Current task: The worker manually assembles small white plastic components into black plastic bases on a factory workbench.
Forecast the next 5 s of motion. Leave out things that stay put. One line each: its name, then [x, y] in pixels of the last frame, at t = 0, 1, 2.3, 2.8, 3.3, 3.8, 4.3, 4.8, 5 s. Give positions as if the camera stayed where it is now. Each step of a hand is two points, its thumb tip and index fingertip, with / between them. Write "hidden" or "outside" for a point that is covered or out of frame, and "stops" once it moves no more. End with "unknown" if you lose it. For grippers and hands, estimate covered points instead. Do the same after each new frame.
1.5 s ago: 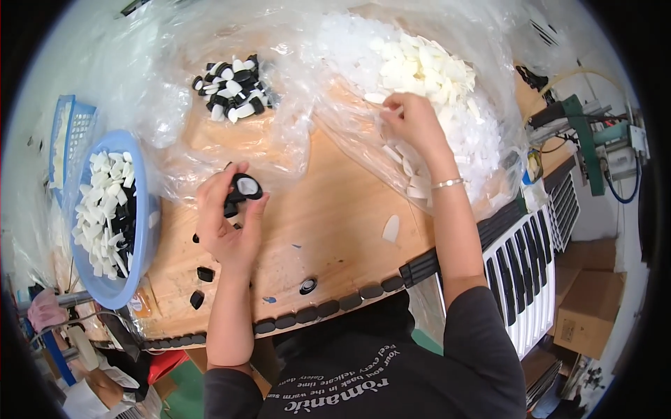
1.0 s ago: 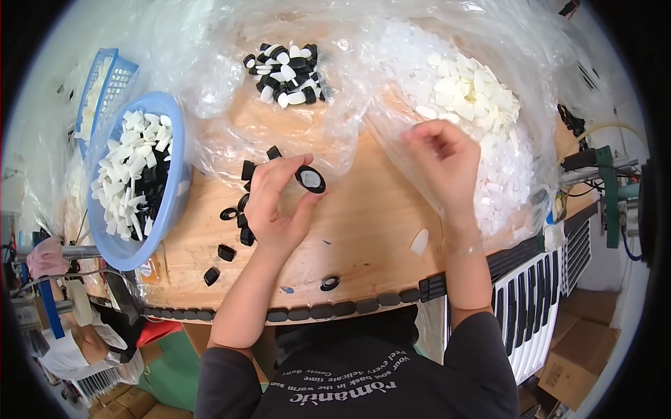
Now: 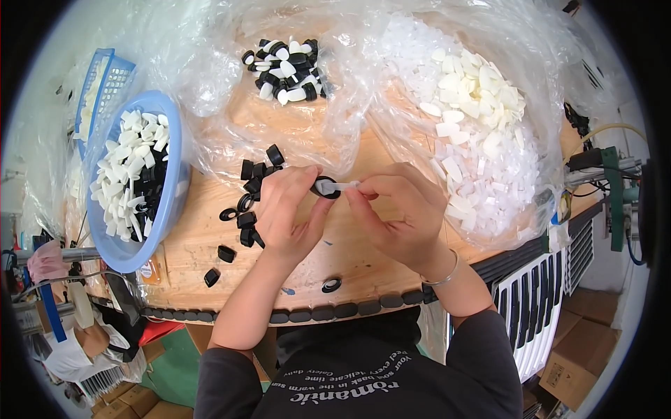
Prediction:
black oval plastic ring: [325, 188] [333, 197] [347, 187] [348, 178] [341, 190] [343, 188] [349, 187] [343, 203] [332, 203]
white plastic insert: [324, 188] hidden [329, 192] [328, 187] [325, 199] [326, 197] [330, 194] [343, 203] [331, 203]
left hand: [321, 194]/[315, 168] [335, 201]/[329, 172] [330, 200]/[332, 194] [320, 193]/[318, 194] [331, 203]/[328, 206] [330, 204]/[329, 206] [318, 196]/[318, 203] [329, 203]/[331, 178] [331, 205]/[327, 180]
right hand: [353, 189]/[363, 187] [334, 197]/[322, 184] [342, 201]/[339, 183] [346, 187]/[341, 178] [342, 198]/[331, 192] [341, 200]/[331, 193] [350, 191]/[340, 184] [333, 210]/[340, 187] [333, 215]/[332, 192]

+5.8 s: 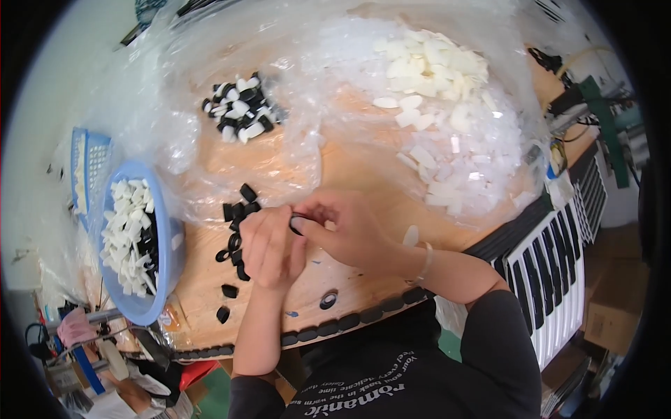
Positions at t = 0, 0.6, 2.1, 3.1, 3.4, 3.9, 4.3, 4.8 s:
black oval plastic ring: [298, 224] [259, 214] [302, 214] [315, 180] [313, 187] hidden hidden hidden
white plastic insert: [274, 220] [259, 214] hidden [299, 195] [297, 199] hidden hidden hidden
white plastic insert: [411, 236] [411, 236] [411, 236] [411, 236] [411, 236] [411, 236] [407, 236] [318, 181]
left hand: [300, 225]/[287, 205] [273, 223]/[247, 197] [299, 220]/[283, 200] [296, 212]/[290, 199] [280, 205]/[284, 210] [232, 195]/[216, 185] [269, 208]/[261, 185] [285, 214]/[263, 184]
right hand: [300, 221]/[296, 214] [405, 98]/[399, 91] [313, 215]/[307, 210] [314, 193]/[306, 177] [310, 195]/[303, 180] [274, 110]/[281, 63] [412, 228]/[398, 218] [317, 193]/[316, 185]

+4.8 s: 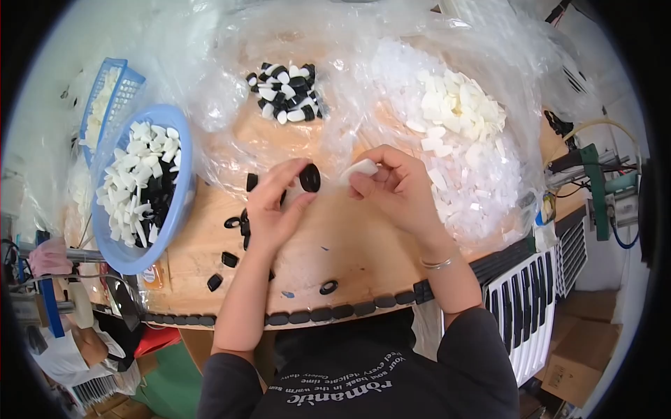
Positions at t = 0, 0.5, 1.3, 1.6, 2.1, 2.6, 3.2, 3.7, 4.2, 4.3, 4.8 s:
black oval plastic ring: [309, 178] [324, 189] [334, 177] [330, 186] [324, 197] [328, 198] [327, 202] [326, 201] [323, 202] [322, 202] [324, 192]
white plastic insert: [360, 171] [335, 178] [334, 170] [331, 180] [324, 191] [330, 191] [331, 195] [332, 194] [327, 196] [327, 196] [332, 189]
left hand: [310, 195]/[302, 162] [326, 199]/[319, 174] [315, 193]/[312, 190] [315, 196]/[316, 184] [315, 200]/[318, 188] [318, 203]/[319, 193] [312, 206]/[316, 195] [318, 209]/[322, 197] [309, 206]/[315, 193] [306, 204]/[314, 193] [319, 202]/[316, 179]
right hand: [353, 181]/[353, 175] [330, 190]/[326, 178] [336, 187]/[345, 165] [330, 199]/[351, 171] [327, 206]/[330, 193] [328, 212]/[332, 195] [327, 213]/[330, 199] [327, 211]/[330, 197] [326, 211]/[328, 201] [327, 211]/[328, 200] [324, 206]/[329, 200]

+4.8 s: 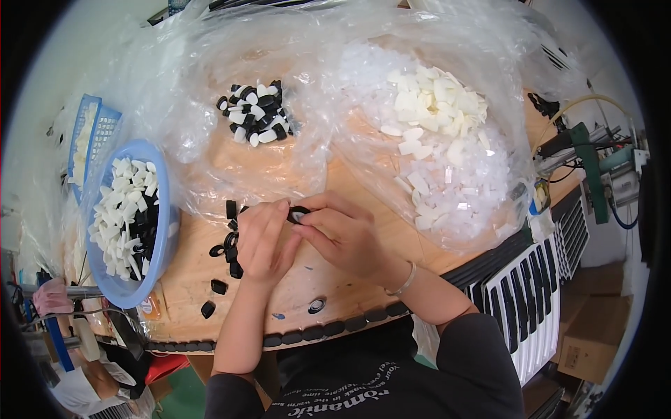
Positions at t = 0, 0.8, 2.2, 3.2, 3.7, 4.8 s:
black oval plastic ring: [299, 215] [271, 207] [293, 206] [306, 218] [304, 222] [299, 225]
white plastic insert: [298, 216] [271, 207] [294, 206] [307, 217] [304, 222] [299, 224]
left hand: [297, 225]/[287, 203] [277, 217]/[260, 193] [297, 219]/[285, 191] [310, 227]/[298, 202] stops
right hand: [300, 229]/[304, 223] [400, 126]/[395, 121] [397, 146]/[397, 146] [314, 221]/[320, 215] [300, 236]/[325, 228] [298, 227]/[296, 222]

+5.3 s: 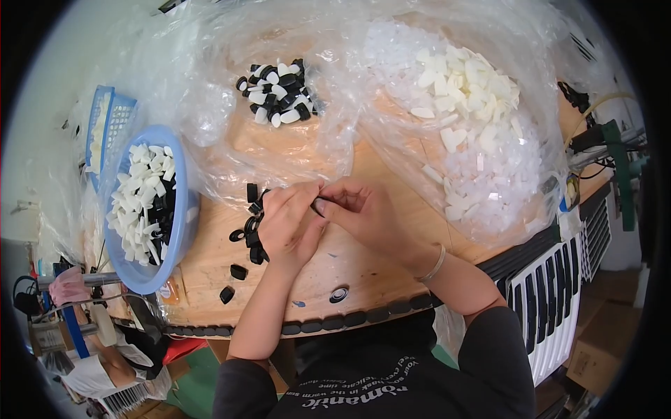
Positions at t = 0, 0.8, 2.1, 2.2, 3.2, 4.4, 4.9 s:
black oval plastic ring: [320, 206] [271, 185] [368, 179] [369, 181] [343, 208] [372, 207] [345, 219]
white plastic insert: [302, 199] [271, 185] hidden hidden hidden hidden hidden
left hand: [328, 211]/[315, 185] [281, 194]/[258, 167] [370, 198]/[361, 169] [368, 198]/[359, 170] [340, 216]/[334, 196] [371, 224]/[370, 196] [335, 232]/[343, 200]
right hand: [320, 208]/[312, 198] [338, 239]/[326, 226] [382, 211]/[375, 201] [381, 216]/[372, 201] [351, 224]/[341, 205] [381, 196]/[383, 191] [356, 205]/[366, 196]

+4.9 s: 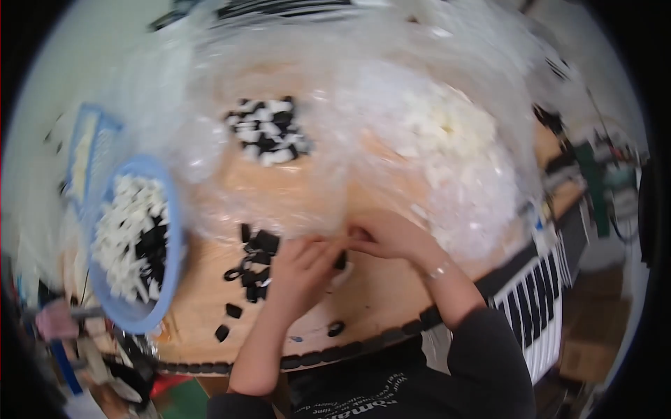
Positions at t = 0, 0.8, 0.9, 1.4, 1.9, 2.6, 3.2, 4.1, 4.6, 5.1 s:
black oval plastic ring: [341, 260] [287, 229] [275, 228] [272, 221] [333, 257] [346, 268] [231, 224] [206, 247] [320, 273] [324, 273]
white plastic insert: hidden [287, 229] [275, 228] [272, 221] hidden hidden [231, 224] [206, 247] hidden hidden
left hand: [330, 272]/[341, 243] [295, 242]/[284, 214] [288, 240]/[267, 209] [285, 234]/[265, 206] [328, 273]/[333, 245] [337, 281]/[348, 255] [254, 233]/[221, 209] [230, 242]/[185, 234] [314, 290]/[324, 262] [316, 290]/[327, 263]
right hand: [349, 245]/[357, 235] [349, 246]/[354, 235] [349, 246]/[354, 235] [351, 239]/[358, 230] [347, 245]/[356, 236] [349, 245]/[358, 235] [353, 245]/[362, 237] [349, 242]/[358, 233] [344, 242]/[354, 234] [385, 136]/[384, 133]

